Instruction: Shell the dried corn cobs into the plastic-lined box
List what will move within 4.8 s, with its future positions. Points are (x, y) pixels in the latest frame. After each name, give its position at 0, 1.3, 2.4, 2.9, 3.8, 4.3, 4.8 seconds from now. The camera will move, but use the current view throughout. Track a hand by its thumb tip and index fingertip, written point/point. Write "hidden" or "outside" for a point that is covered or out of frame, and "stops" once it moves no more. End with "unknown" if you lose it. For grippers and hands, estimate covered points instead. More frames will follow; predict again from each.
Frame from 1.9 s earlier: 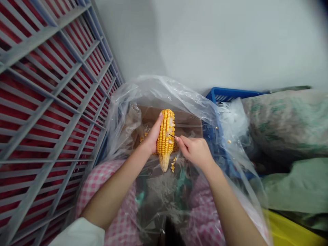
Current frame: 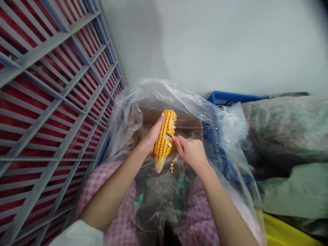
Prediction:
yellow dried corn cob: (165, 138) (165, 134) (164, 129) (166, 132) (167, 139) (169, 128) (166, 144)
thin metal pick tool: (171, 136) (172, 135) (170, 135) (179, 133) (184, 131) (181, 131) (179, 130)
left hand: (164, 114)/(174, 125) (162, 114)/(169, 120) (159, 116)/(164, 120) (162, 115)/(168, 120) (165, 116)/(174, 129) (173, 123)/(168, 127) (171, 119)/(178, 132)
right hand: (174, 139)/(177, 147) (177, 138)/(179, 147) (173, 138)/(173, 145) (183, 137)/(182, 149) (186, 134)/(186, 144) (179, 132)/(176, 145) (182, 134)/(181, 139)

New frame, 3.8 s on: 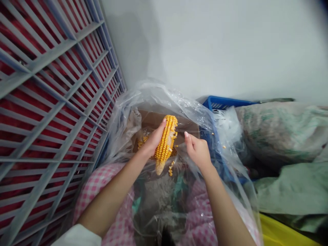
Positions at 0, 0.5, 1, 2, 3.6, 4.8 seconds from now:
yellow dried corn cob: (166, 141) (168, 130) (166, 146) (169, 132) hidden hidden
thin metal pick tool: (182, 134) (180, 133) (177, 132) (175, 142) (169, 142) (168, 138)
left hand: (165, 119)/(173, 132) (172, 126)/(167, 129) (170, 122)/(176, 135) (174, 127)/(167, 128) unknown
right hand: (184, 136)/(184, 146) (178, 134)/(175, 147) (181, 136)/(179, 141) (178, 144)/(180, 155) (172, 147)/(174, 152) (171, 141)/(173, 150)

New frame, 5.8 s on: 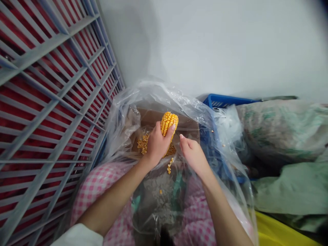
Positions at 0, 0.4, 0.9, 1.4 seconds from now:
yellow dried corn cob: (168, 128) (166, 144) (162, 130) (167, 131)
left hand: (173, 128)/(166, 129) (167, 122)/(175, 133) (164, 119)/(163, 125) (171, 124)/(167, 128)
right hand: (180, 136)/(184, 151) (178, 138)/(177, 145) (185, 132)/(186, 148) (186, 132)/(188, 149)

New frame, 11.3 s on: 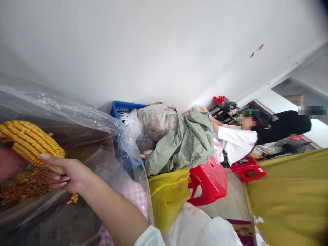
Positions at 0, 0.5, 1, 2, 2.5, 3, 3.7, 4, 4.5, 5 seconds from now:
yellow dried corn cob: hidden hidden (31, 146) (20, 156) (24, 159) (24, 157) (19, 156) (24, 157) (13, 162) (12, 165)

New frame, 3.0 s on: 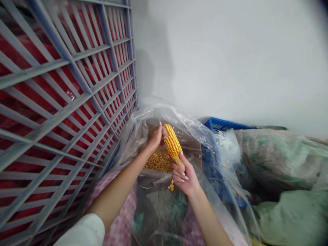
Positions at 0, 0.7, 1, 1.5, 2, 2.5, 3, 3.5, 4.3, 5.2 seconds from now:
left hand: (161, 124)/(168, 132) (158, 123)/(164, 130) (161, 122)/(165, 132) (166, 123)/(168, 127) (164, 124)/(165, 127) (166, 124)/(168, 122) (168, 126)/(167, 121) (171, 128)/(167, 120) (166, 123)/(169, 120) (165, 122)/(167, 125)
right hand: (180, 154)/(170, 158) (177, 154)/(174, 160) (171, 158)/(175, 164) (166, 164)/(172, 170) (164, 165)/(170, 169) (167, 163)/(174, 172) (165, 164)/(173, 173) (164, 165)/(173, 174) (165, 165)/(174, 175) (163, 166)/(172, 176)

